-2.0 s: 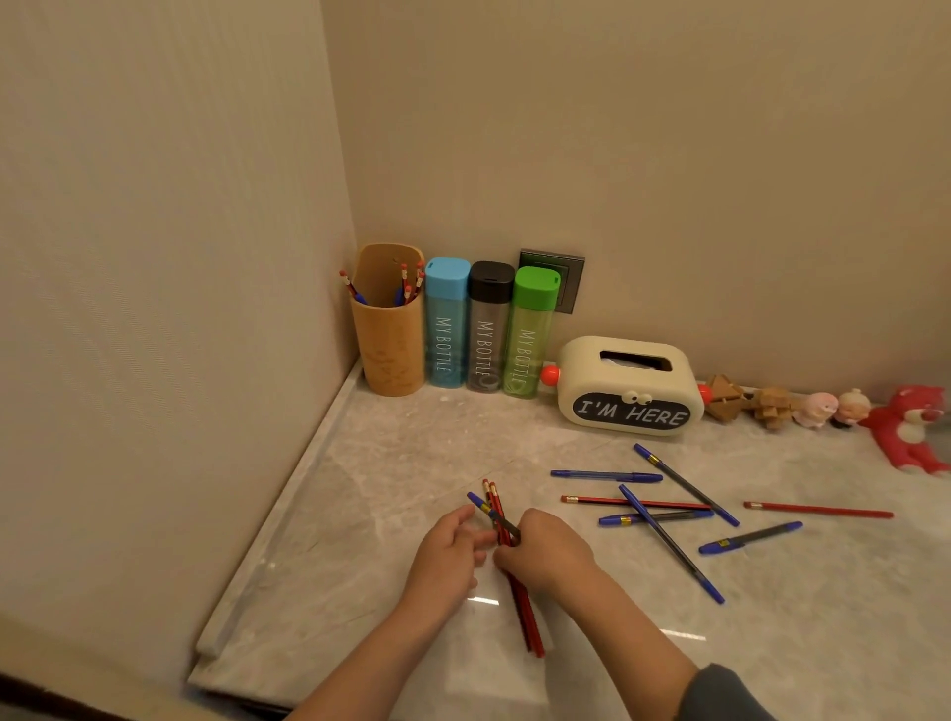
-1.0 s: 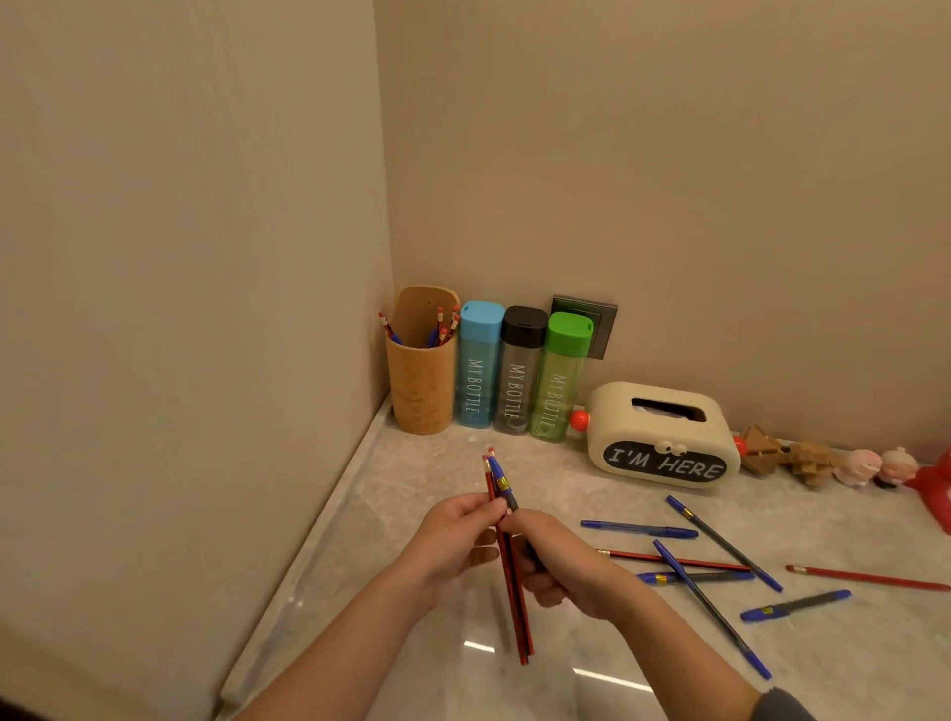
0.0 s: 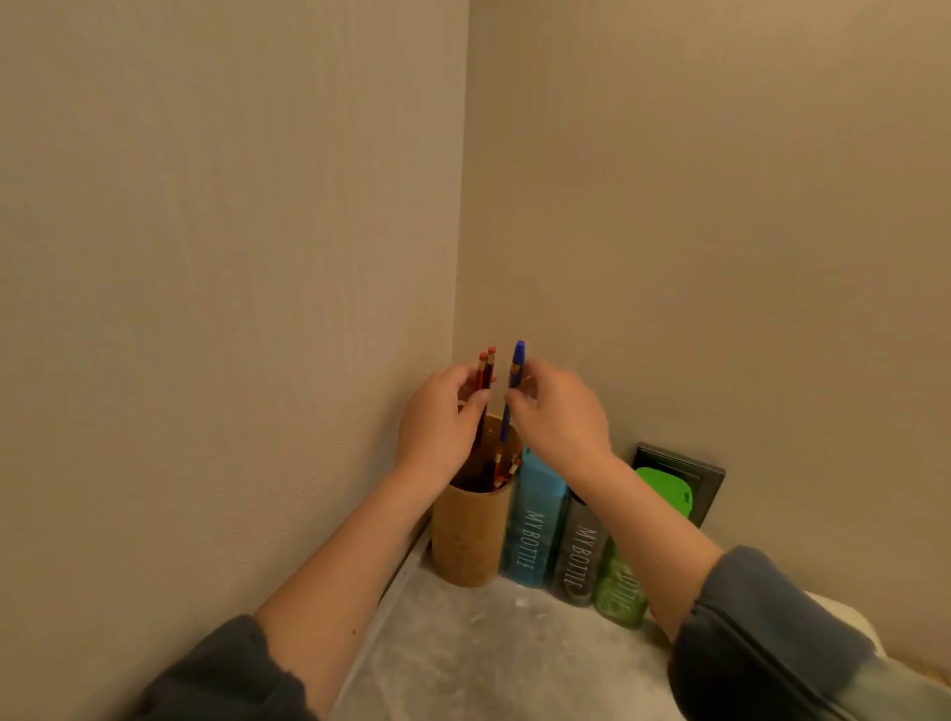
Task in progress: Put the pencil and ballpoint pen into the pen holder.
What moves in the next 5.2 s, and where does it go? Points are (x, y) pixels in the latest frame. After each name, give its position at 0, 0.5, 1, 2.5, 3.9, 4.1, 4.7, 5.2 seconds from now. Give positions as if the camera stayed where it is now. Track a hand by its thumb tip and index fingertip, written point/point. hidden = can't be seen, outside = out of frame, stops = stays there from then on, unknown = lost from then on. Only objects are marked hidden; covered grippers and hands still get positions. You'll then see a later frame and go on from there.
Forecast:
pair of red pencils: (483, 398) (488, 462) hidden hidden hidden hidden hidden hidden
blue ballpoint pen: outside outside outside outside outside outside outside (506, 600)
blue ballpoint pen: outside outside outside outside outside outside outside (514, 596)
blue ballpoint pen: outside outside outside outside outside outside outside (522, 588)
left hand: (487, 386)/(492, 372) (485, 445)/(487, 422) (526, 478)/(541, 450) outside outside outside outside (513, 592)/(528, 583)
right hand: (511, 387)/(510, 386) (508, 427)/(504, 433) (603, 495)/(580, 489) outside outside outside outside (531, 600)/(524, 587)

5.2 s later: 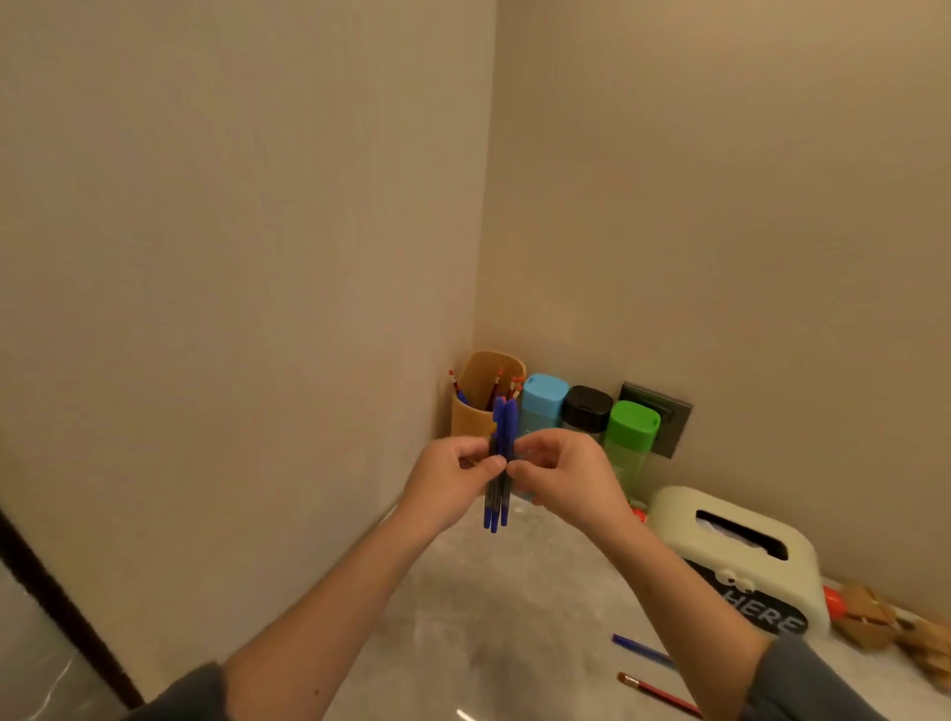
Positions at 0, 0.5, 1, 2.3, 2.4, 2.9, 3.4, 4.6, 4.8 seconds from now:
blue ballpoint pen: (493, 465) (481, 359) (484, 393) hidden hidden hidden hidden hidden hidden
blue ballpoint pen: (501, 467) (488, 361) (489, 396) hidden hidden hidden hidden hidden hidden
blue ballpoint pen: (508, 464) (492, 361) (494, 398) hidden hidden hidden hidden hidden hidden
blue ballpoint pen with gold band: hidden hidden hidden (769, 705) (766, 706) (755, 684) (655, 695) outside outside
red pencil: (669, 699) (669, 699) (669, 699) (669, 699) (669, 699) (669, 699) (683, 701) outside outside
left hand: (499, 460)/(511, 455) (484, 361)/(489, 357) (483, 405)/(479, 378) outside/(805, 717) outside outside/(793, 714) (685, 700)/(712, 717) outside outside
right hand: (511, 465)/(507, 456) (492, 364)/(489, 357) (504, 384)/(497, 373) outside/(805, 707) outside/(807, 709) outside/(796, 703) outside/(730, 689) outside outside

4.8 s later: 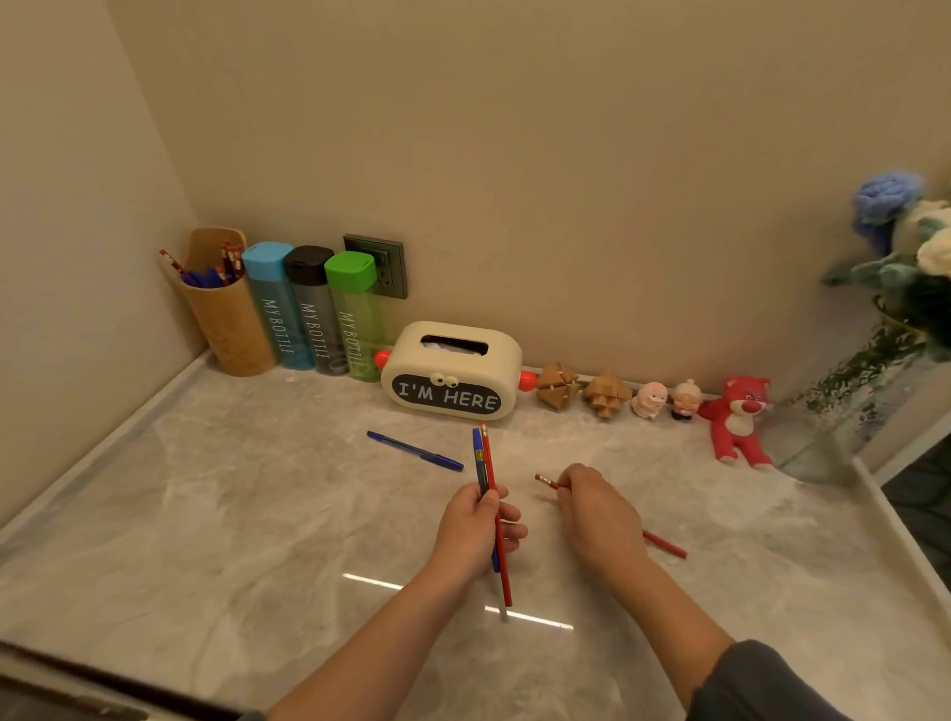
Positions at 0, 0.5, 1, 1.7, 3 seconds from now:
blue ballpoint pen with gold band: (486, 500) (397, 461) (365, 405) (254, 347) (200, 247)
all-blue ballpoint pen: (416, 450) (413, 448) (397, 429) (273, 361) (220, 246)
red pencil: (496, 516) (404, 487) (370, 411) (251, 371) (205, 255)
red pencil: (611, 516) (482, 460) (456, 431) (292, 362) (234, 252)
left hand: (489, 487)/(507, 490) (408, 463)/(422, 465) (368, 410)/(387, 409) (259, 343)/(275, 346) (218, 269)/(224, 266)
right hand: (562, 482)/(559, 485) (453, 459)/(456, 452) (425, 422)/(428, 428) (271, 296)/(251, 315) (192, 231)/(211, 236)

